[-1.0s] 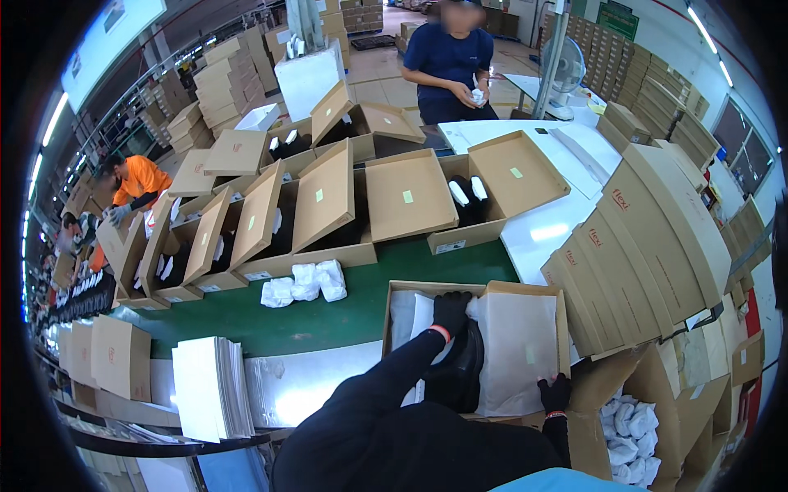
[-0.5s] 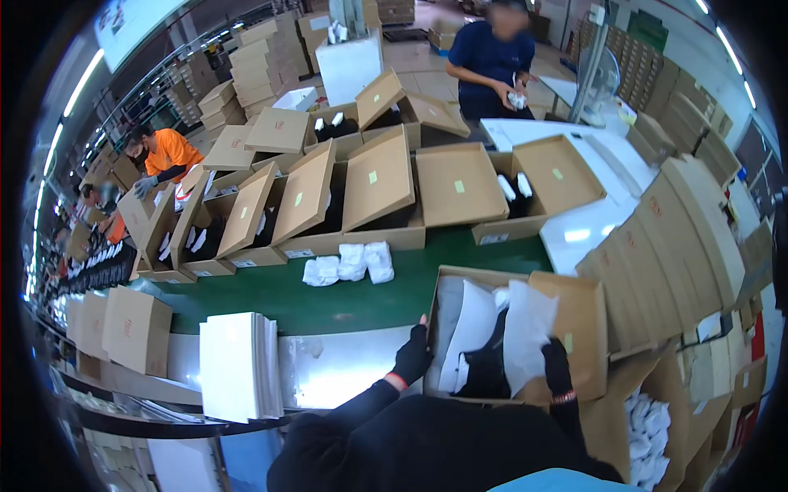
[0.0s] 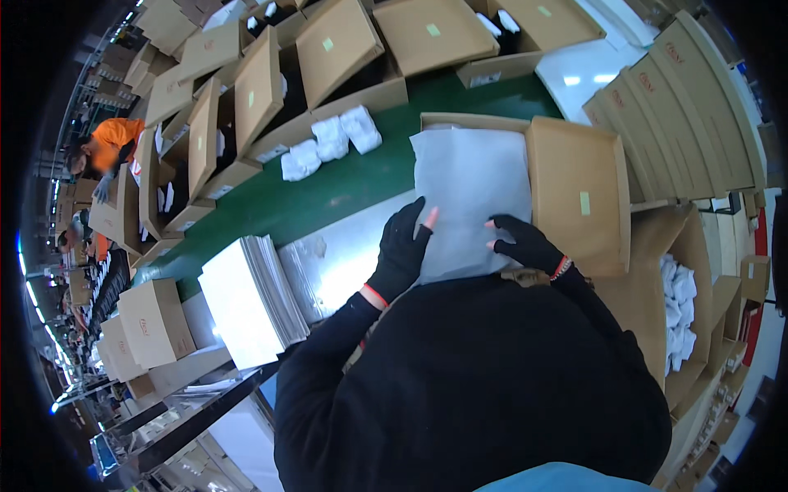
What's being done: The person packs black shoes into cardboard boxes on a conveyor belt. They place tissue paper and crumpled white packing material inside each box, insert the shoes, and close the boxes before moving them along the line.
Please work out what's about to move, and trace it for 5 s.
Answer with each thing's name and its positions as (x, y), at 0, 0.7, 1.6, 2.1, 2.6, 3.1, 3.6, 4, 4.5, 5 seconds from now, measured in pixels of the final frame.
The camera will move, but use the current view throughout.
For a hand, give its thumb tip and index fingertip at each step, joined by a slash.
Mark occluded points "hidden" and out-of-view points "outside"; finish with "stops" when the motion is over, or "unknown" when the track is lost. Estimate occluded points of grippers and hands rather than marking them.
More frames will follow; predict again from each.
brown cardboard shoe box: (527, 197) (528, 192) (529, 196) (525, 185) (521, 188) (580, 154) (612, 155) (636, 131) stops
brown cardboard shoe box: (400, 52) (400, 52) (400, 52) (400, 52) (400, 52) (400, 52) (400, 52) (400, 52) (400, 52) (423, 60)
crumpled white paper wad: (361, 129) (361, 129) (361, 129) (361, 129) (361, 129) (361, 129) (361, 129) (361, 129) (364, 131) (280, 182)
crumpled white paper wad: (330, 139) (330, 139) (330, 139) (330, 139) (330, 139) (330, 139) (330, 139) (330, 139) (330, 139) (250, 188)
left hand: (419, 236)/(433, 209) (424, 280)/(430, 271) (431, 244)/(422, 218) (432, 161)/(427, 156) (454, 182)/(441, 172) (527, 167)/(514, 154) (592, 182)/(566, 156) (620, 149)/(611, 143) (422, 164)/(414, 139) (286, 218)/(274, 208)
right hand: (491, 245)/(490, 227) (433, 201)/(429, 168) (624, 234)/(630, 234) (531, 255)/(545, 202) (567, 247)/(548, 238) (601, 225)/(597, 216) (591, 232)/(597, 244) (588, 241)/(595, 239) (558, 213)/(561, 196) (407, 108)/(394, 87)

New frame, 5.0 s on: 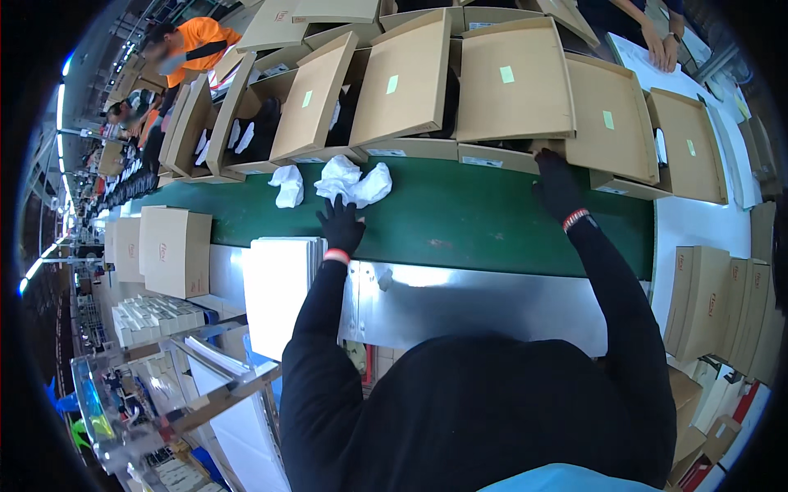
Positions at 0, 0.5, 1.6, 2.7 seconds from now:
brown cardboard shoe box: (569, 133) (588, 181) (581, 281) (579, 272)
black leather shoe: hidden (519, 173) (520, 248) (367, 288)
black leather shoe: hidden (555, 181) (555, 284) (401, 301)
left hand: (362, 223)/(353, 206) (421, 253)/(415, 234) (545, 307)/(547, 265) (361, 324)/(348, 312)
right hand: (537, 183)/(536, 156) (569, 231)/(560, 220) (516, 337)/(511, 321) (513, 345)/(512, 315)

